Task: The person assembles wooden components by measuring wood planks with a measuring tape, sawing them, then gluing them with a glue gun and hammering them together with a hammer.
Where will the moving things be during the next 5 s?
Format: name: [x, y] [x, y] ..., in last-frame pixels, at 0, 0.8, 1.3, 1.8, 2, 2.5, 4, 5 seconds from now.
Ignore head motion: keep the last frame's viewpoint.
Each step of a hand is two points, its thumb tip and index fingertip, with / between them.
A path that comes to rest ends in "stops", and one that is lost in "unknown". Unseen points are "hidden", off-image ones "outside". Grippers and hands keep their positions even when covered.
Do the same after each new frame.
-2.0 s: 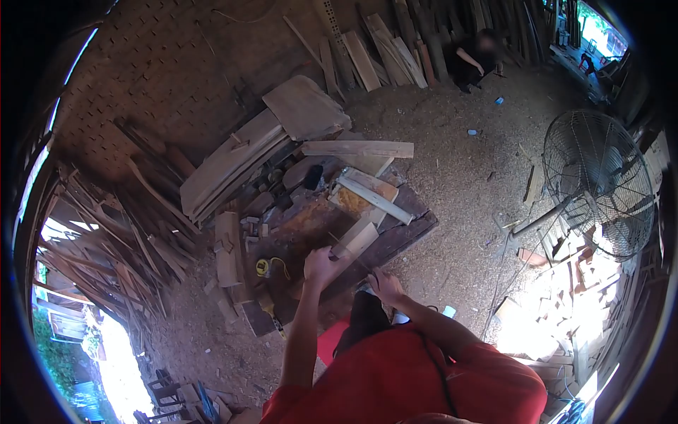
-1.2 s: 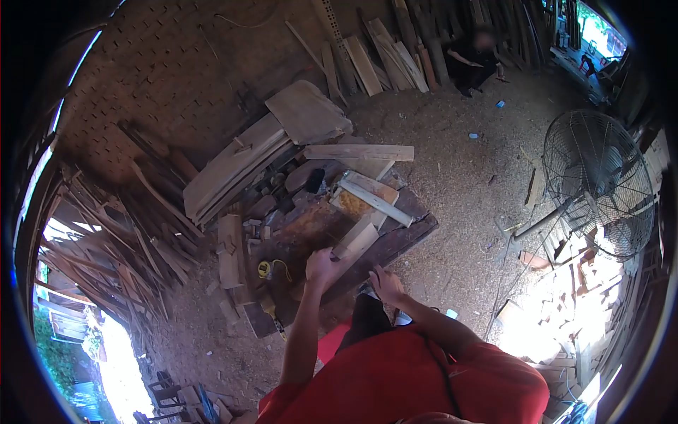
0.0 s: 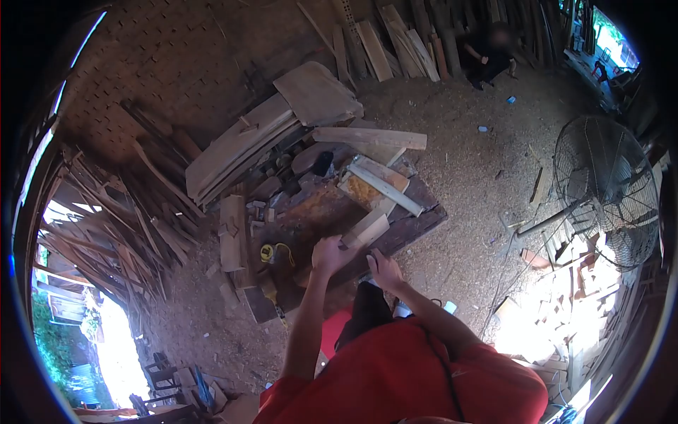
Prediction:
right hand: [370, 258]/[372, 250] [376, 264]/[378, 258] [378, 267]/[381, 261] [370, 260]/[373, 254] [378, 265]/[381, 258] [370, 260]/[373, 254] [374, 265]/[377, 257] [373, 263]/[377, 258]

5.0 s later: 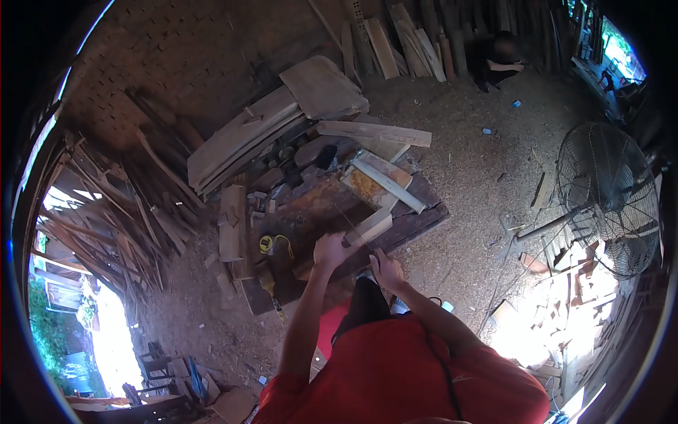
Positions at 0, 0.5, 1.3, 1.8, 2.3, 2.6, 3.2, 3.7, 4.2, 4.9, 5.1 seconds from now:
hand saw: [358, 234] [366, 243] [356, 232] [362, 240] [360, 236] [365, 243] [362, 241] [362, 239] [357, 234] [360, 236] [376, 243]

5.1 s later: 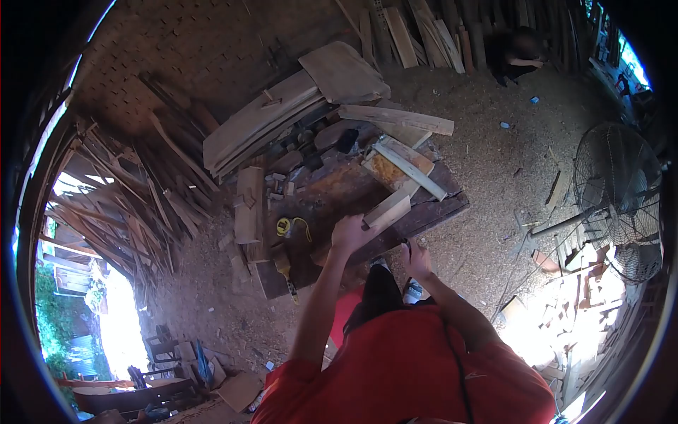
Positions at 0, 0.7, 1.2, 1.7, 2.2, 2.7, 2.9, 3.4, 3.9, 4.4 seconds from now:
notched wooden plank: [368, 225] [371, 226] [368, 230] [360, 201] [337, 217] [325, 220] [318, 233] [351, 241] stops
hand saw: [396, 229] [446, 233] [461, 235] [464, 231] [461, 229] [458, 227] [460, 227] [441, 220] [379, 195] [343, 192]
left hand: [378, 229]/[362, 224] [384, 226]/[365, 224] [402, 220]/[390, 196] [368, 187]/[352, 176] [320, 220]/[309, 216] [301, 223]/[297, 221] [287, 243]/[281, 240] [323, 274]/[334, 272] [332, 271]/[350, 274] [307, 296]/[325, 291]
right hand: [405, 245]/[406, 240] [455, 255]/[455, 256] [465, 261]/[463, 264] [469, 256]/[467, 258] [467, 257]/[464, 259] [464, 254]/[462, 259] [465, 254]/[462, 259] [448, 245]/[447, 248] [389, 214]/[398, 206] [373, 235]/[370, 213]

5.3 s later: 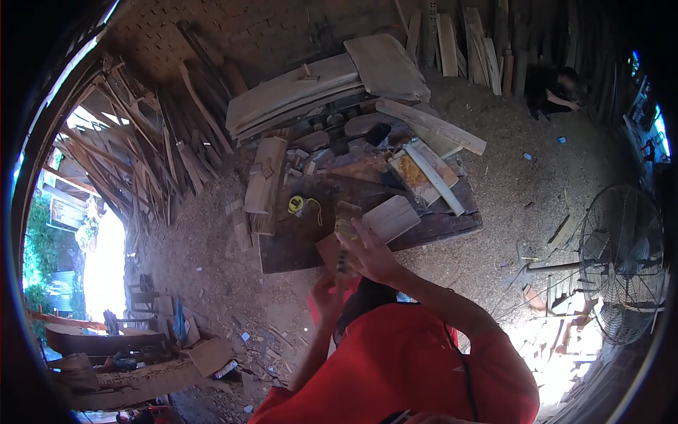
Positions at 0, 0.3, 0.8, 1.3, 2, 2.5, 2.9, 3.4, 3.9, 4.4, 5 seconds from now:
notched wooden plank: [371, 229] [368, 230] [367, 231] [368, 230] [367, 231] [369, 230] [370, 227] [368, 229] [357, 236] [357, 227] [354, 238]
yellow-handled paintbrush: [345, 235] [361, 246] [378, 236] [351, 252] [403, 235] [411, 230] [380, 237] [376, 226] [379, 211] [367, 210] [375, 222]
left hand: [338, 274]/[341, 283] [352, 269]/[354, 272] [348, 274]/[325, 256] [344, 276]/[326, 257] [353, 266]/[344, 249] [361, 264]/[353, 247] [360, 268]/[352, 248] [346, 271]/[343, 245] [340, 267]/[336, 249] [338, 259]/[329, 247] [323, 264]/[321, 262]
right hand: [352, 261]/[341, 235] [366, 256]/[353, 237] [383, 243]/[371, 228] [350, 263]/[338, 246] [396, 242]/[391, 224] [409, 237]/[407, 222] [384, 245]/[375, 233] [378, 240]/[371, 232] [385, 218]/[374, 203] [380, 213]/[366, 200] [381, 231]/[359, 218]

